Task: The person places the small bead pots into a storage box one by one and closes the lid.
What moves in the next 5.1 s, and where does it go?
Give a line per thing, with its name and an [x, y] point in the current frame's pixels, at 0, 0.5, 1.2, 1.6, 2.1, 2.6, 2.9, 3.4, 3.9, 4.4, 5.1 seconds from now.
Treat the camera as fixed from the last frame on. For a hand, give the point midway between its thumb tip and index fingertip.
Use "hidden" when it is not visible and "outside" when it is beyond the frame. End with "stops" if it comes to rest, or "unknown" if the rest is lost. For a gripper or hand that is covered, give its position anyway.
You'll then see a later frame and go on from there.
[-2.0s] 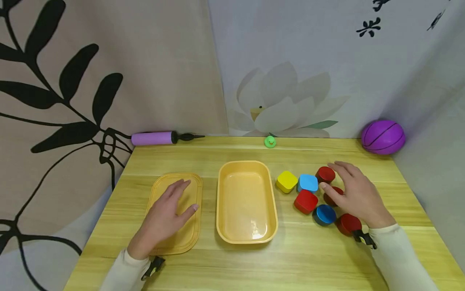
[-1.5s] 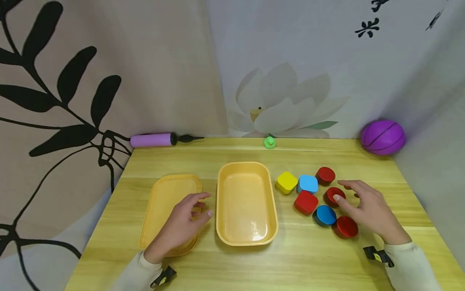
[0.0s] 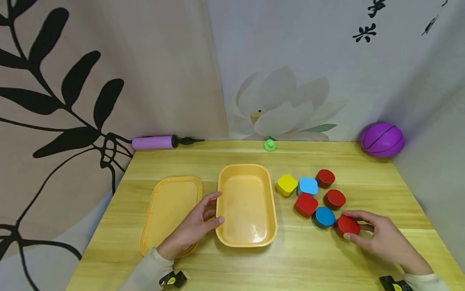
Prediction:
round red bead pot: [347, 227] [327, 215] [277, 201] [255, 207] [235, 222] [230, 230] stops
right hand: [337, 225] [318, 213] [269, 200] [246, 206] [227, 223] [223, 230] [223, 229] [238, 210] [268, 195] [310, 188] [330, 197]

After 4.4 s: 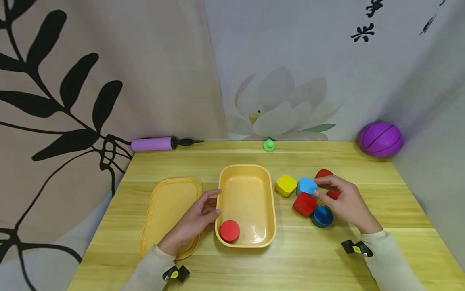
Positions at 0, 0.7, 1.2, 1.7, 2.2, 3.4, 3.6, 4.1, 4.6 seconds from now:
round red bead pot: [333, 196] [334, 198] [334, 198] [338, 194] [321, 191] [259, 213] [255, 218] [250, 231] [250, 230]
right hand: [309, 188] [329, 196] [330, 196] [334, 192] [317, 189] [254, 211] [249, 217] [243, 233] [243, 232]

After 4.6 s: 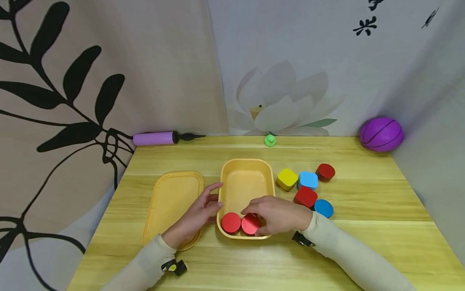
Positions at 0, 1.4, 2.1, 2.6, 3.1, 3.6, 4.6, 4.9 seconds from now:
round red bead pot: [325, 172] [325, 172] [325, 172] [325, 172] [326, 170] [320, 165] [274, 169] [256, 175]
right hand: [244, 225] [303, 168] [324, 163] [319, 168] [320, 167] [314, 162] [267, 168] [250, 174]

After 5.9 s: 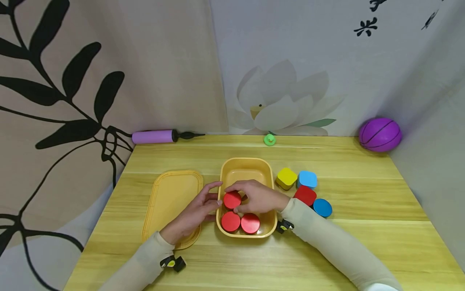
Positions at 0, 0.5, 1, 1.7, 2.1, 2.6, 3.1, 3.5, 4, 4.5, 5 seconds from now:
light blue square bead pot: [307, 179] [307, 179] [307, 179] [307, 179] [307, 179] [307, 179] [307, 179] [307, 179] [308, 177] [309, 171] [293, 170]
right hand: [226, 201] [225, 203] [227, 197] [255, 179] [278, 168] [297, 166] [305, 174] [304, 179] [305, 177] [306, 170] [291, 168]

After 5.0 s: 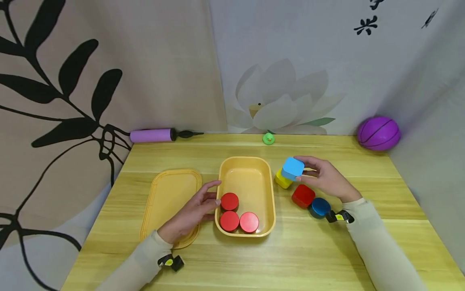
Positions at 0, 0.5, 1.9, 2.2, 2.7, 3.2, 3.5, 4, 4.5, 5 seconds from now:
light blue square bead pot: [293, 169] [270, 176] [249, 204] stops
right hand: [290, 168] [267, 176] [244, 204] [243, 203] [253, 187] [278, 178] [296, 178] [312, 193] [312, 205] [317, 204]

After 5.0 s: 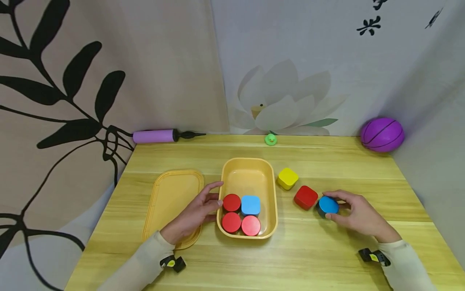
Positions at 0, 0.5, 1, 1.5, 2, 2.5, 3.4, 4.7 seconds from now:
round blue bead pot: [328, 207] [329, 194] [306, 179] [276, 172] [245, 178] [235, 184] stops
right hand: [319, 205] [320, 192] [298, 177] [269, 171] [238, 177] [228, 183] [228, 182] [295, 179]

